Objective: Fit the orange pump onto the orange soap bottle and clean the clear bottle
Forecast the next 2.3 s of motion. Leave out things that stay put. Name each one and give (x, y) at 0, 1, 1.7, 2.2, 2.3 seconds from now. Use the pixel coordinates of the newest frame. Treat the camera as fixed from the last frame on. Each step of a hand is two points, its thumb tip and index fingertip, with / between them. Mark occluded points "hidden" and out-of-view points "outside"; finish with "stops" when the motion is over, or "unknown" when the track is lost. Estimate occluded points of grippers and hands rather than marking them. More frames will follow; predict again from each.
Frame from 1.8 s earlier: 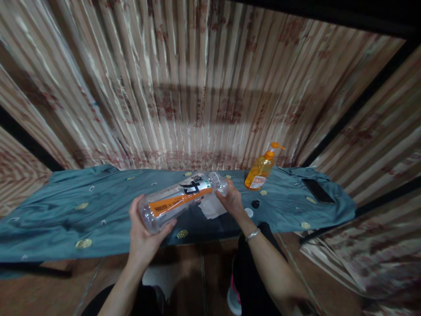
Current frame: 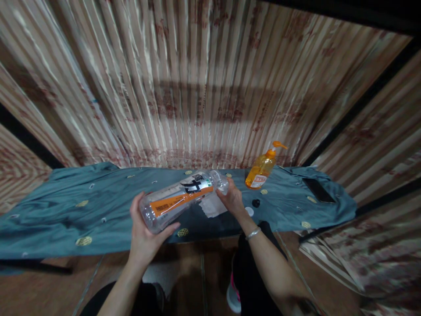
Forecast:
left hand: (178, 221)/(143, 193) (160, 215)/(140, 192) stops

